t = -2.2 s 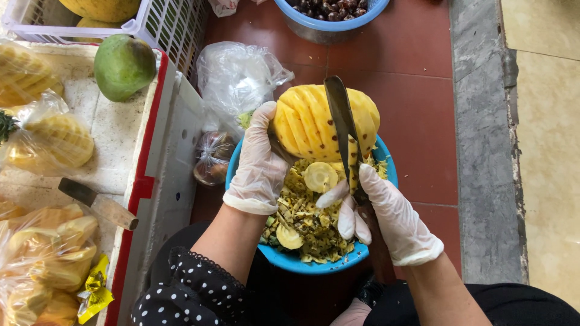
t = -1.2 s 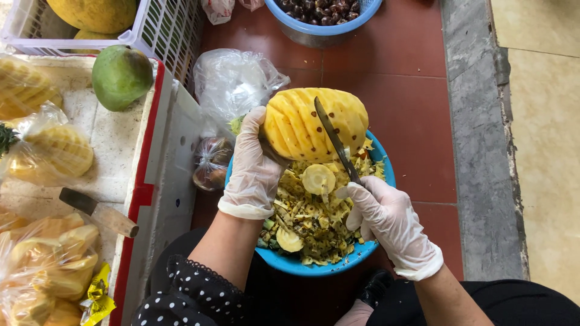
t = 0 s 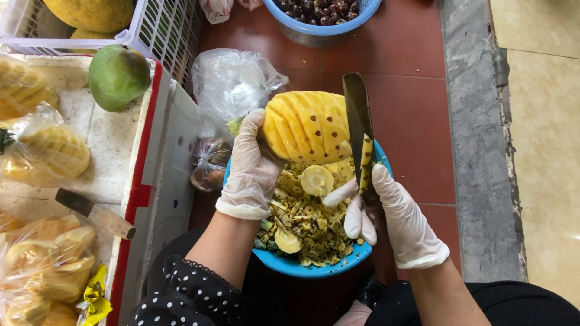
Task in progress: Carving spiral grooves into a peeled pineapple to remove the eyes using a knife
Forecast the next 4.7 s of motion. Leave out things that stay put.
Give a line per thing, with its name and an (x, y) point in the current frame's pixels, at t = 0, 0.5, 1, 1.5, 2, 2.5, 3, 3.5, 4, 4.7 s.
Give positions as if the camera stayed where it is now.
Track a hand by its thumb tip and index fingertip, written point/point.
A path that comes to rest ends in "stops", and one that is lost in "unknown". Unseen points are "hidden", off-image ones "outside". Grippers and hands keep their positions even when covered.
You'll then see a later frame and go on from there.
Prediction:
peeled yellow pineapple: (312, 127) (317, 127) (326, 133) (288, 117) (279, 113) (317, 130) (341, 139) (295, 127) (305, 135) (310, 140)
long dark knife with wooden handle: (367, 186) (362, 185) (362, 174) (360, 209) (359, 225) (380, 156) (373, 180) (405, 138) (369, 171) (378, 160)
left hand: (262, 110)/(269, 106) (266, 111)/(272, 107) (277, 113)/(284, 106) (247, 110)/(231, 113) (228, 105)/(227, 103) (262, 108)/(271, 113) (310, 116)/(298, 95) (253, 109)/(245, 99) (260, 107)/(251, 110) (273, 115)/(262, 113)
right hand: (368, 167)/(333, 193) (372, 165)/(323, 205) (370, 156)/(324, 199) (360, 193)/(323, 221) (362, 201)/(323, 232) (389, 138)/(350, 143) (381, 135)/(360, 152) (393, 138)/(379, 140) (359, 170)/(368, 148) (364, 170)/(372, 145)

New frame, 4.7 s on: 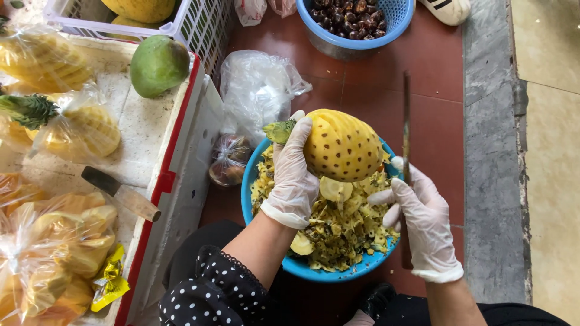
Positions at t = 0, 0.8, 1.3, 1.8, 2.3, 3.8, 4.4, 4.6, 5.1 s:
peeled yellow pineapple: (340, 145) (335, 134) (335, 130) (333, 127) (333, 128) (344, 131) (349, 134) (344, 132) (342, 130)
long dark knife with wooden handle: (406, 170) (340, 186) (339, 182) (339, 179) (336, 178) (352, 178) (367, 161) (365, 173) (345, 189)
left hand: (309, 117)/(295, 114) (300, 119)/(286, 116) (301, 113)/(287, 117) (300, 113)/(288, 121) (299, 113)/(285, 121) (311, 117)/(299, 105) (329, 117)/(313, 108) (310, 117)/(296, 108) (295, 114)/(295, 112)
right hand: (393, 179)/(400, 156) (331, 191)/(331, 206) (328, 183)/(327, 196) (327, 180)/(328, 198) (327, 180)/(324, 201) (361, 170)/(323, 206) (371, 158)/(333, 193) (371, 183)/(342, 203) (337, 196)/(334, 207)

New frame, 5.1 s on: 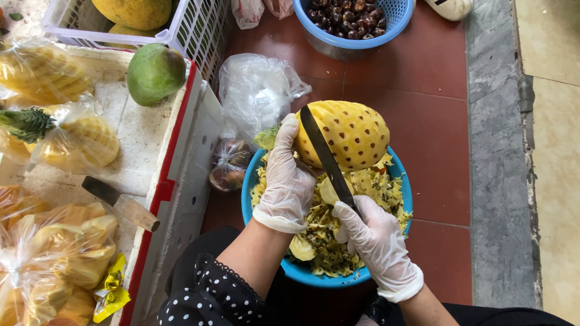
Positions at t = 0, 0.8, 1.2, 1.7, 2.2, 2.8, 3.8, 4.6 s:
peeled yellow pineapple: (342, 136) (351, 134) (347, 138) (355, 139) (342, 133) (332, 131) (341, 128) (341, 133)
long dark knife with wooden handle: (345, 197) (349, 194) (358, 190) (358, 170) (366, 191) (355, 207) (350, 185) (363, 191)
left hand: (292, 121)/(293, 118) (301, 120)/(296, 109) (300, 120)/(299, 115) (312, 125)/(306, 115) (304, 122)/(290, 112) (284, 116)/(287, 111) (289, 119)/(290, 107) (289, 118)/(290, 110)
right hand: (337, 204)/(335, 215) (346, 201)/(332, 212) (368, 189)/(331, 225) (365, 170)/(330, 205) (375, 201)/(343, 222) (353, 216)/(341, 227) (339, 195)/(337, 208) (373, 194)/(333, 226)

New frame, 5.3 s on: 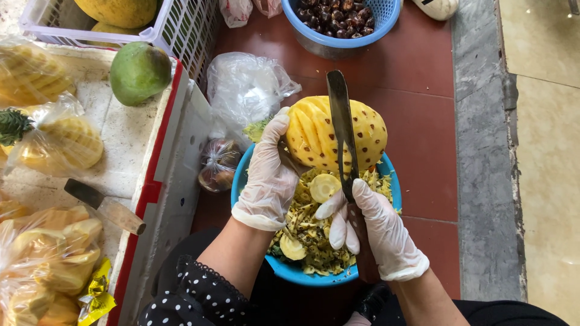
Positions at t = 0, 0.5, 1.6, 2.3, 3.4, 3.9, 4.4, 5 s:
long dark knife with wooden handle: (350, 181) (367, 172) (355, 196) (358, 178) (364, 189) (365, 181) (369, 166) (379, 211)
left hand: (283, 119)/(286, 111) (295, 122)/(287, 108) (281, 120)/(280, 109) (290, 123)/(287, 108) (282, 119)/(281, 111) (289, 122)/(286, 110) (297, 125)/(294, 109) (297, 126)/(279, 111)
right hand: (358, 178)/(320, 213) (373, 179)/(333, 212) (351, 205)/(340, 219) (345, 186)/(341, 206) (374, 189)/(335, 222) (378, 179)/(335, 214) (379, 165)/(338, 206) (390, 216)/(353, 245)

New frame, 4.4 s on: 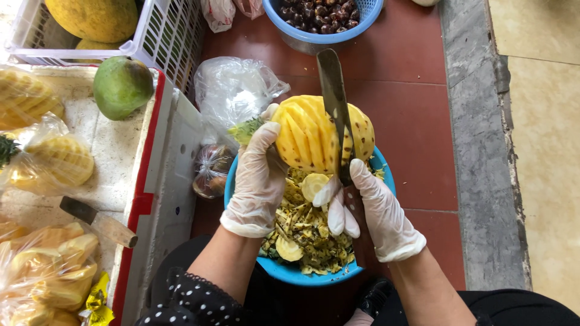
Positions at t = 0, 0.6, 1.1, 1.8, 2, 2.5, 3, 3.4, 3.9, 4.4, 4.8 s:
peeled yellow pineapple: (323, 134) (313, 133) (299, 134) (309, 139) (311, 141) (317, 141) (322, 141) (314, 146) (318, 150) (323, 152) (326, 150)
long dark knife with wooden handle: (344, 163) (360, 207) (364, 236) (360, 212) (362, 212) (359, 202) (355, 190) (376, 214) (369, 212) (362, 202) (365, 196)
left hand: (273, 126)/(271, 110) (272, 128)/(255, 113) (256, 127)/(242, 113) (257, 126)/(263, 115) (259, 127)/(266, 118) (264, 131)/(269, 120) (268, 132)/(265, 114) (259, 130)/(265, 125) (266, 130)/(271, 124) (270, 135)/(272, 124) (269, 135)/(270, 122)
right hand: (353, 161)/(317, 205) (370, 212)/(337, 243) (372, 234)/(343, 269) (354, 223)/(353, 232) (357, 223)/(356, 233) (352, 214)/(352, 225) (356, 201)/(338, 222) (388, 218)/(346, 253) (381, 216)/(342, 250) (372, 209)/(332, 238) (374, 205)/(333, 235)

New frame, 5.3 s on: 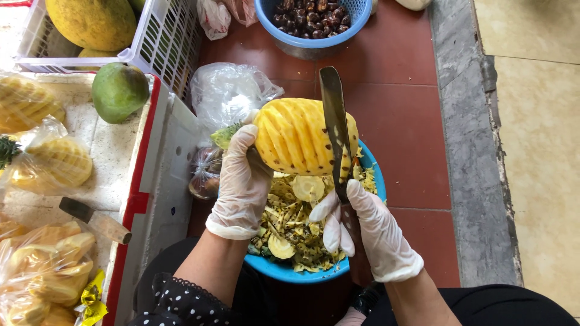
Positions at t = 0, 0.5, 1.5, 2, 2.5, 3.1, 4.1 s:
peeled yellow pineapple: (304, 137) (312, 138) (302, 140) (290, 135) (284, 137) (276, 139) (261, 133)
long dark knife with wooden handle: (343, 179) (344, 164) (343, 185) (344, 205) (376, 217) (332, 220) (355, 235)
left hand: (253, 130)/(254, 117) (263, 129)/(265, 116) (252, 128)/(253, 113) (238, 126)/(238, 112) unknown
right hand: (350, 181)/(314, 218) (349, 160)/(319, 179) (357, 177)/(315, 170) (341, 212)/(331, 226) (379, 205)/(335, 241) (328, 231)/(324, 240) (341, 238)/(359, 245)

